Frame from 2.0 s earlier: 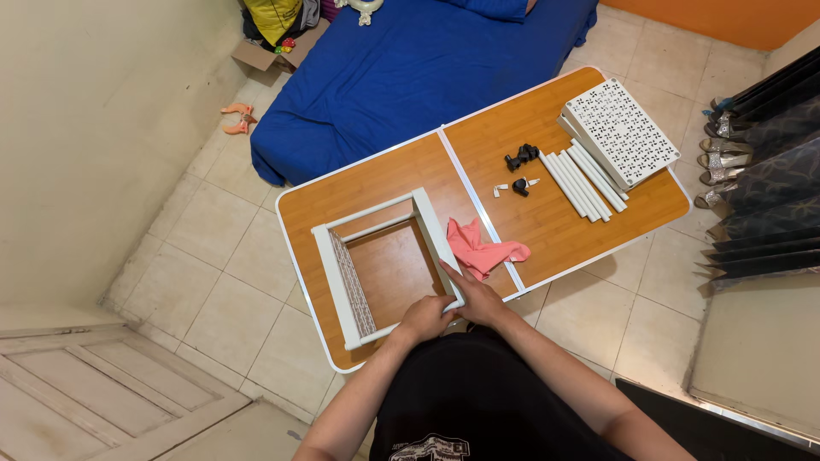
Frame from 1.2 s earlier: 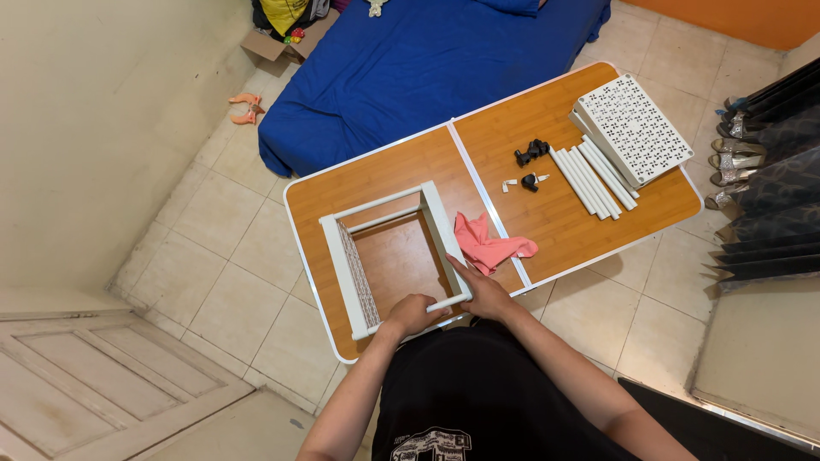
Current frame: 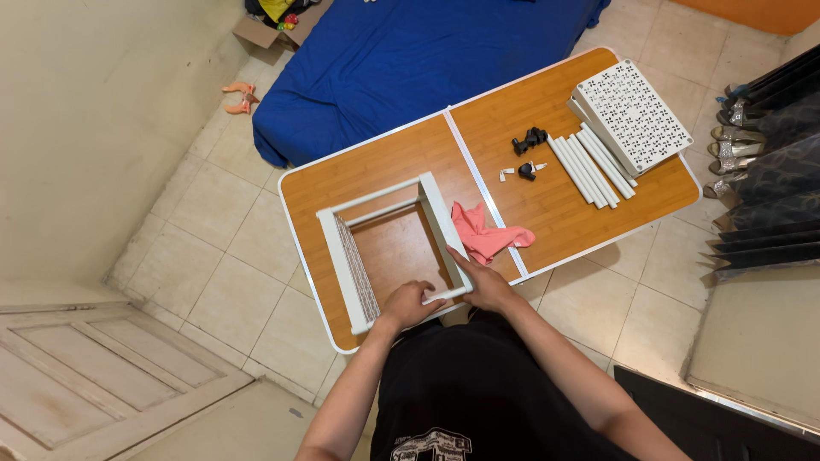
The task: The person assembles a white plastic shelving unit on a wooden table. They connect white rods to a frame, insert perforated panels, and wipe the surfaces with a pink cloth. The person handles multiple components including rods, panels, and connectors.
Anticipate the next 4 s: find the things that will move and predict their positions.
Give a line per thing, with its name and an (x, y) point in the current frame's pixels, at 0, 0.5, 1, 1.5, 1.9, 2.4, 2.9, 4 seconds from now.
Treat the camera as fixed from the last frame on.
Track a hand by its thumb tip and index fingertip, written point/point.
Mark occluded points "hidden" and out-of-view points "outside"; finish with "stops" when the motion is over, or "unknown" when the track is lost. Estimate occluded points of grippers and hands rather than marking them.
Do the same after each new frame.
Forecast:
white plastic shelf frame: (392, 254) (402, 254) (408, 259) (403, 219) (395, 236) (392, 238) (395, 234) (402, 224)
left hand: (444, 302)/(432, 290) (433, 211)/(427, 187) (419, 197)/(420, 191) (439, 206)/(443, 189) (468, 251)/(460, 243) (462, 256)/(455, 251) (463, 257)/(450, 262) (466, 243)/(452, 206)
right hand: (466, 300)/(447, 244) (477, 299)/(459, 250) (473, 236)/(465, 208) (455, 211)/(444, 168) (471, 254)/(453, 197) (466, 255)/(456, 190) (444, 232)/(442, 205) (463, 247)/(455, 209)

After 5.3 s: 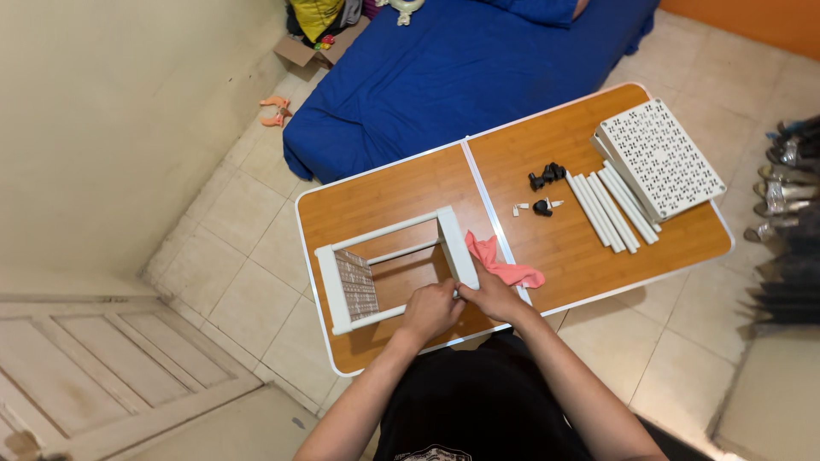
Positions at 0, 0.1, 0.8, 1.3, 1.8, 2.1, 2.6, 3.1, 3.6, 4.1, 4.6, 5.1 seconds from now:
right hand: (457, 289)/(459, 247) (460, 294)/(471, 243) (463, 272)/(472, 234) (458, 267)/(472, 238) (452, 264)/(466, 232) stops

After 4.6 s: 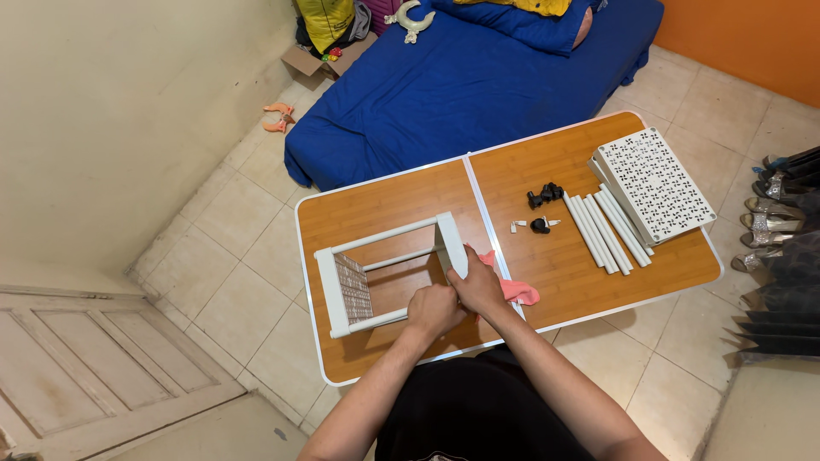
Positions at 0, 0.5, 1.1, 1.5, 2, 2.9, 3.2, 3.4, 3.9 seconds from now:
left hand: (469, 310)/(450, 310) (457, 305)/(450, 305) (455, 308)/(450, 300) (453, 305)/(448, 307) (463, 309)/(453, 301) (454, 301)/(451, 302) (460, 297)/(463, 307) (455, 298)/(453, 302) (468, 310)/(458, 311)

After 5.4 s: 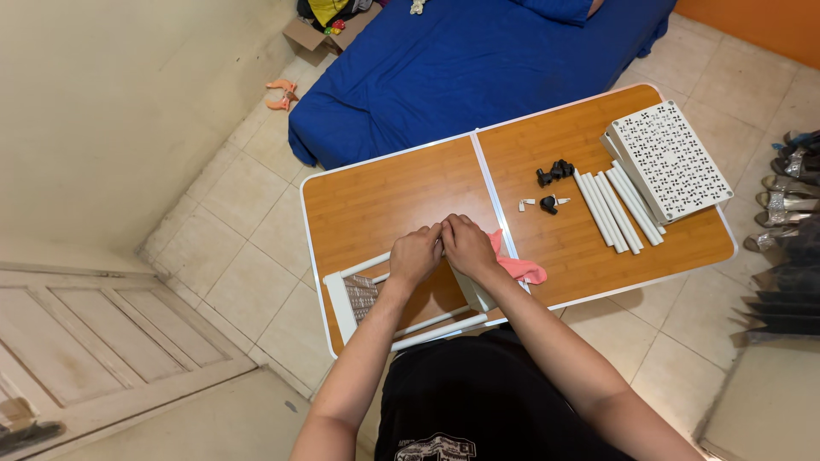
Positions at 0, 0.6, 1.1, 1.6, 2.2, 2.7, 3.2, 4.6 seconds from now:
right hand: (446, 223)/(446, 228) (447, 225)/(448, 230) (443, 226)/(448, 229) (445, 240)/(445, 227) (447, 244)/(442, 234) stops

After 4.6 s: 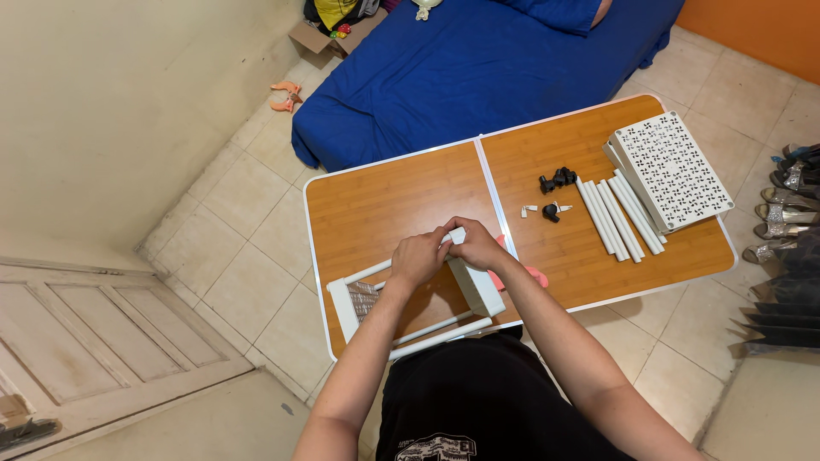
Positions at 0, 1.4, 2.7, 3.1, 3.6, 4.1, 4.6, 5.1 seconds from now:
left hand: (449, 243)/(442, 237) (450, 245)/(453, 230) (475, 267)/(457, 256) (461, 268)/(456, 260) (457, 262)/(451, 254) (453, 261)/(448, 257) (455, 262)/(444, 261) (460, 264)/(447, 263)
right hand: (450, 249)/(444, 236) (452, 252)/(446, 238) (459, 243)/(457, 256) (462, 243)/(459, 258) (461, 245)/(460, 247) (457, 239)/(451, 244) stops

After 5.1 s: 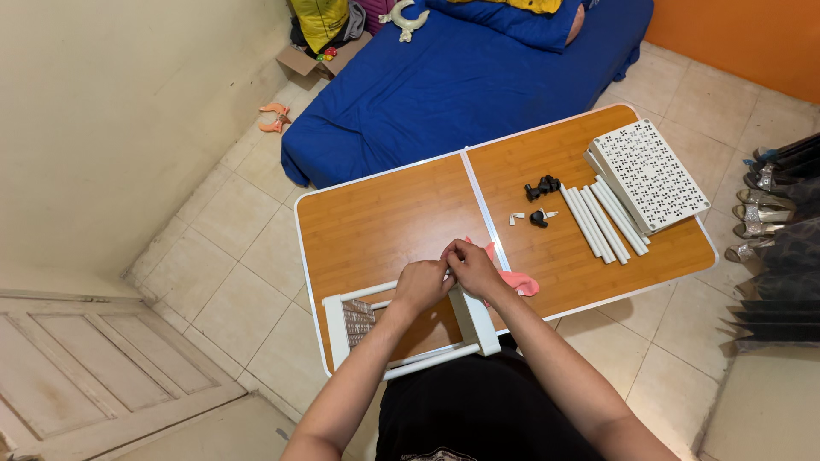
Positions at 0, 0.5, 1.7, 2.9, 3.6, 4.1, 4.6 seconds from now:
white plastic shelf frame: (409, 324) (406, 323) (408, 323) (418, 286) (418, 286) (401, 267) (396, 269)
left hand: (454, 277)/(441, 276) (448, 273)/(440, 267) (448, 275)/(441, 266) (434, 340)/(427, 332) (435, 356)/(432, 348) (444, 255)/(438, 239) (467, 288)/(463, 279)
right hand: (449, 255)/(445, 260) (449, 252)/(444, 255) (448, 255)/(448, 257) (473, 291)/(480, 271) (465, 284)/(478, 265) (465, 290)/(475, 271) (459, 311)/(469, 278)

